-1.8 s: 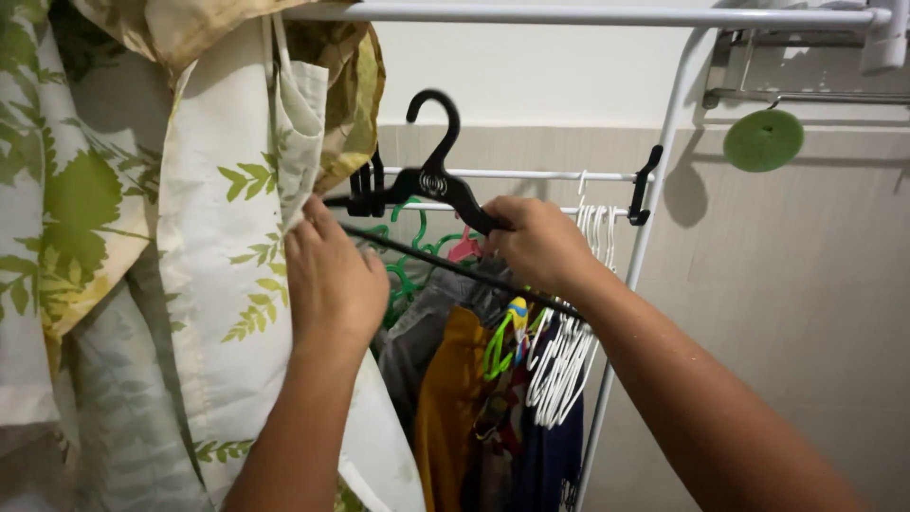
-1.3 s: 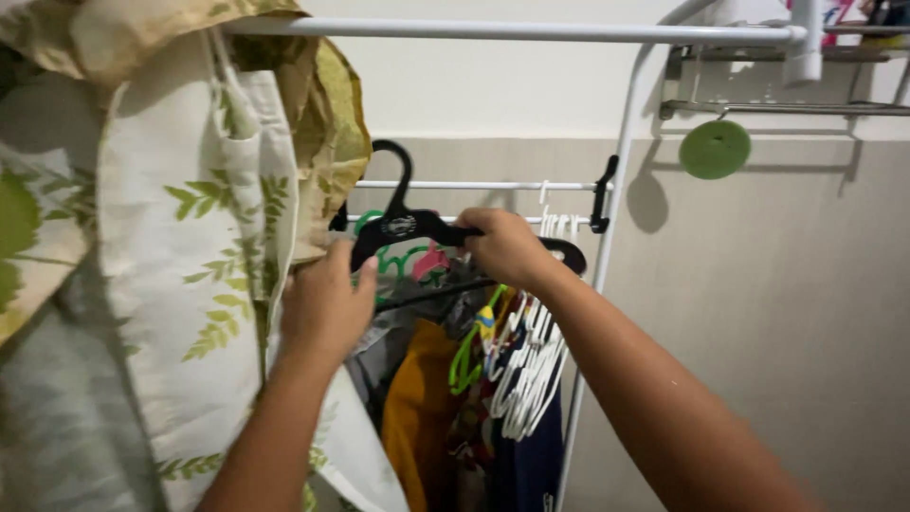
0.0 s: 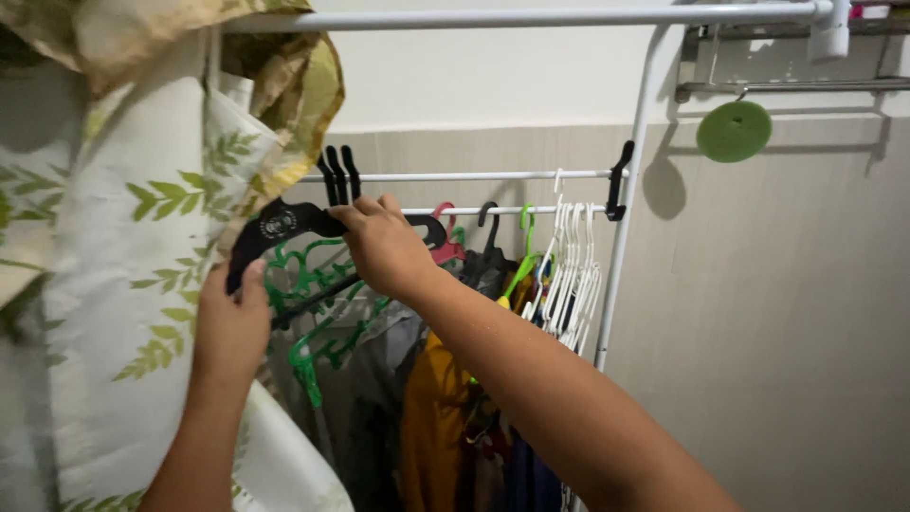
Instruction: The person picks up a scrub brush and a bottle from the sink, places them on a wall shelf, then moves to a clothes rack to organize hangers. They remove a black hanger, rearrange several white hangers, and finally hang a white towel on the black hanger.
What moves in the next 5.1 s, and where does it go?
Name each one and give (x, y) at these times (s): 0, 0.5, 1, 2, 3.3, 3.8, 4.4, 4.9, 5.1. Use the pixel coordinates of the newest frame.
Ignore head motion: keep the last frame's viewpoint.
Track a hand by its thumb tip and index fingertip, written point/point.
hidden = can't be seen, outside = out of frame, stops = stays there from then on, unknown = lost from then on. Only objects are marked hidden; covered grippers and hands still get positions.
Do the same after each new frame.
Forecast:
black plastic hanger: (291, 239) (301, 246) (386, 273) (383, 272) (367, 278) (387, 271) (412, 281) (412, 261) (426, 250)
left hand: (260, 266)/(253, 263) (262, 275)/(248, 258) (345, 290)/(345, 284) (342, 311)/(341, 307) (329, 295)/(309, 313) (343, 292)/(319, 310) (382, 308)/(380, 313) (391, 286)/(391, 286) (393, 280)/(395, 273)
right hand: (356, 234)/(331, 210) (349, 248)/(331, 225) (375, 254)/(389, 225) (416, 281)/(399, 265) (384, 274)/(384, 260) (403, 255)/(404, 244) (437, 285)/(435, 274) (438, 279)/(422, 259) (434, 286)/(421, 264)

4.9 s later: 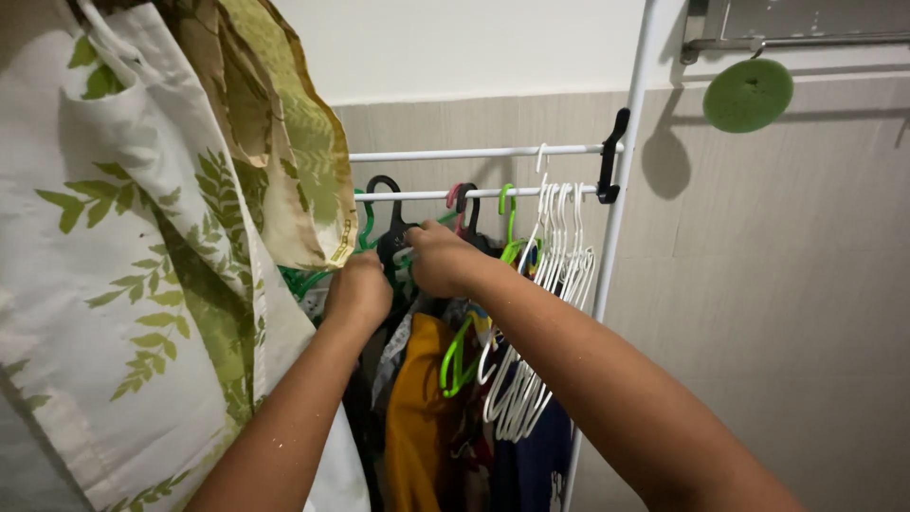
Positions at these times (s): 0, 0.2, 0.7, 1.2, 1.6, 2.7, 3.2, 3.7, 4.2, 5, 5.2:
black plastic hanger: (394, 245) (409, 231) (379, 246) (409, 242) stops
bunch of white wire hangers: (555, 284) (555, 284) (555, 284) (555, 284) (555, 284) (555, 284) (555, 284) (555, 284) (555, 284) (607, 309) (619, 305)
single white wire hanger: (528, 253) (528, 253) (528, 253) (551, 282) (590, 276) (573, 275) (567, 275) (551, 280) (562, 285) (585, 272) (585, 272)
left hand: (375, 270)/(376, 270) (377, 263)/(380, 255) (361, 283)/(348, 256) (529, 290)/(520, 269) (548, 287)/(551, 258) (543, 302)/(555, 274) (537, 294)/(541, 265) (532, 309)/(534, 267) (525, 322)/(525, 302) (567, 284)/(546, 279) (582, 277)/(576, 289)
right hand: (426, 262)/(408, 240) (422, 270)/(407, 245) (455, 239)/(445, 235) (553, 246)/(546, 238) (561, 268)/(554, 241) (558, 254)/(550, 242) (540, 257)/(537, 235) (532, 257)/(533, 235) (550, 268)/(546, 260) (565, 271)/(569, 287) (589, 266)/(592, 282)

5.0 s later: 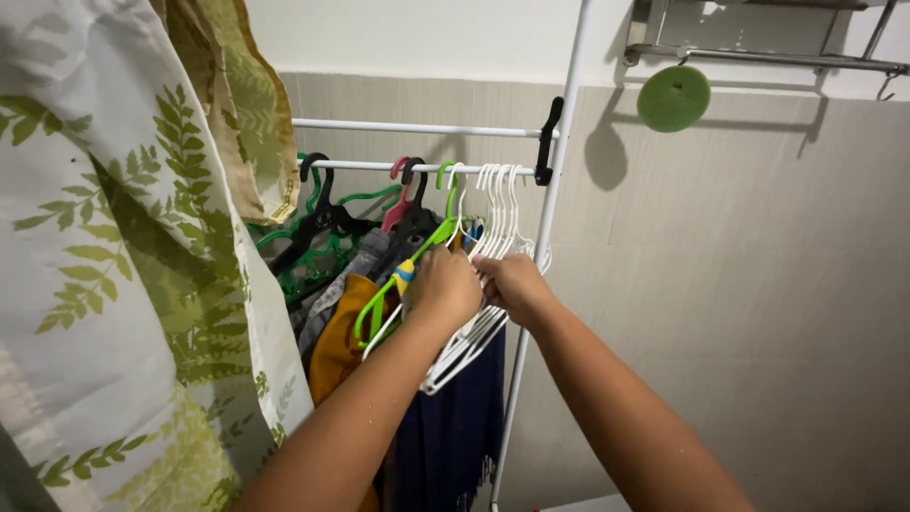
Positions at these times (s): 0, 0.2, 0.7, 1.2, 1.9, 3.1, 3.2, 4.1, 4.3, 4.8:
bunch of white wire hangers: (483, 292) (500, 288) (518, 285) (518, 278) (521, 288) (474, 333) (474, 333) (474, 316) (474, 298) (483, 294)
pair of white wire hangers: hidden hidden (480, 272) (484, 259) (470, 301) (384, 325) (365, 326) (728, 289) (713, 288) (627, 279)
left hand: (475, 269)/(459, 264) (495, 263)/(490, 275) (493, 242)/(499, 252) (499, 226)/(503, 235) (483, 279)/(489, 289) (402, 304)/(392, 329) (385, 311)/(376, 336) (528, 258)/(523, 227) (488, 269)/(478, 233) (498, 295)/(493, 291)
right hand: (477, 258)/(480, 273) (499, 254)/(500, 268) (507, 252)/(508, 267) (507, 246)/(507, 263) (510, 251)/(516, 270) (451, 218)/(455, 215) (449, 208)/(461, 212) (728, 252)/(716, 247) (722, 250)/(714, 243) (630, 236)/(622, 234)

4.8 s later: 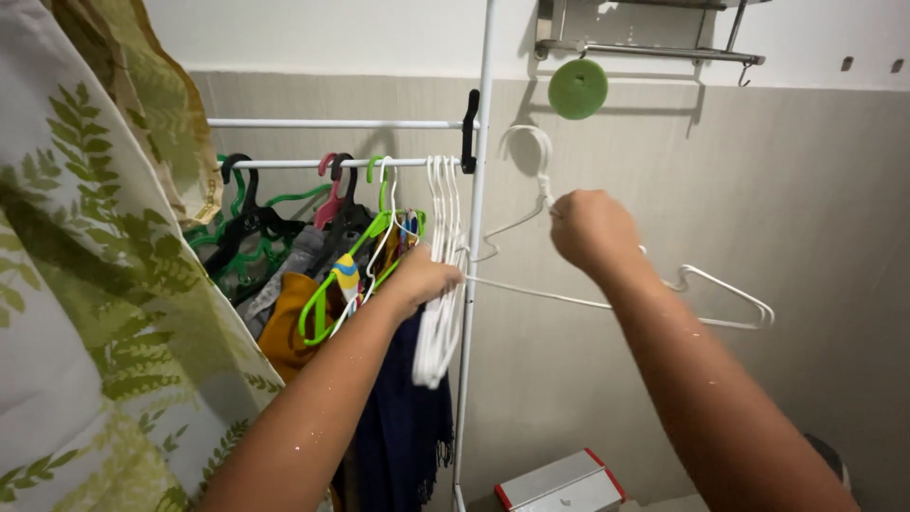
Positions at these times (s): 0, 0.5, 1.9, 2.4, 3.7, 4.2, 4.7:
bunch of white wire hangers: (442, 277) (447, 276) (441, 272) (461, 262) (482, 266) (486, 271) (498, 308)
pair of white wire hangers: (562, 253) (562, 245) (510, 231) (502, 240) hidden hidden hidden
left hand: (456, 277)/(451, 274) (472, 257)/(472, 261) (450, 244)/(460, 253) (464, 235)/(472, 242) (486, 270)/(490, 263) (488, 267)/(491, 255) (484, 297)/(476, 295)
right hand: (562, 216)/(556, 216) (559, 213)/(558, 215) (529, 212)/(527, 212) (519, 214)/(518, 214) (452, 213)/(466, 227) (456, 223)/(468, 229) (471, 253)/(489, 235)

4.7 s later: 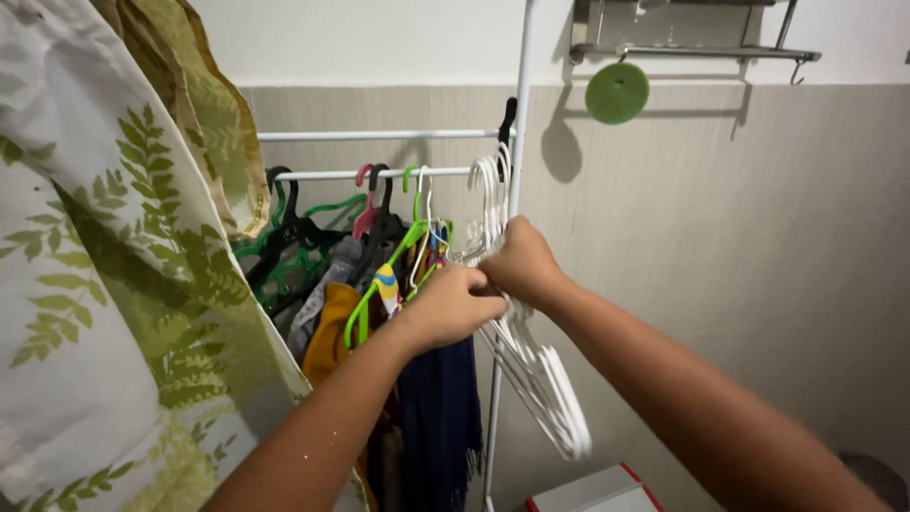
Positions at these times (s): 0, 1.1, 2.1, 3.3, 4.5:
bunch of white wire hangers: (515, 320) (482, 298) (319, 294) (241, 279) (245, 305)
left hand: (499, 309)/(492, 306) (462, 315)/(453, 290) (350, 258)/(344, 242) (278, 272)/(282, 244) (275, 290)/(274, 245)
right hand: (487, 263)/(506, 245) (498, 238)/(495, 230) (323, 161)/(332, 168) (232, 146)/(241, 159) (241, 169)/(237, 157)

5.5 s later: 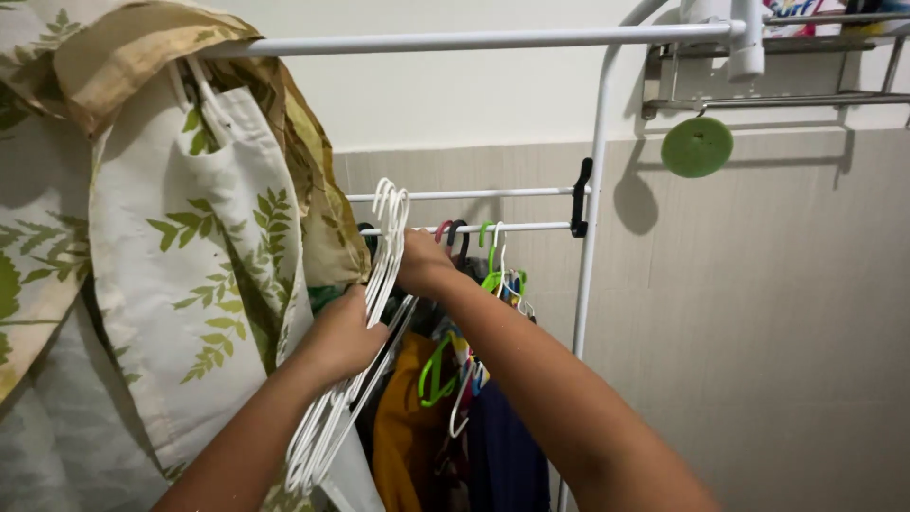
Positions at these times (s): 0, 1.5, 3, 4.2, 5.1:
bunch of white wire hangers: (363, 341) (362, 335) (356, 321) (395, 351) (393, 362)
left hand: (376, 323)/(372, 306) (367, 317)/(372, 311) (365, 317)/(353, 304) (398, 287)/(395, 276) (388, 270)/(382, 248)
right hand: (383, 264)/(389, 257) (382, 262)/(394, 258) (361, 279)/(365, 263) (407, 278)/(398, 271) (397, 277)/(390, 276)

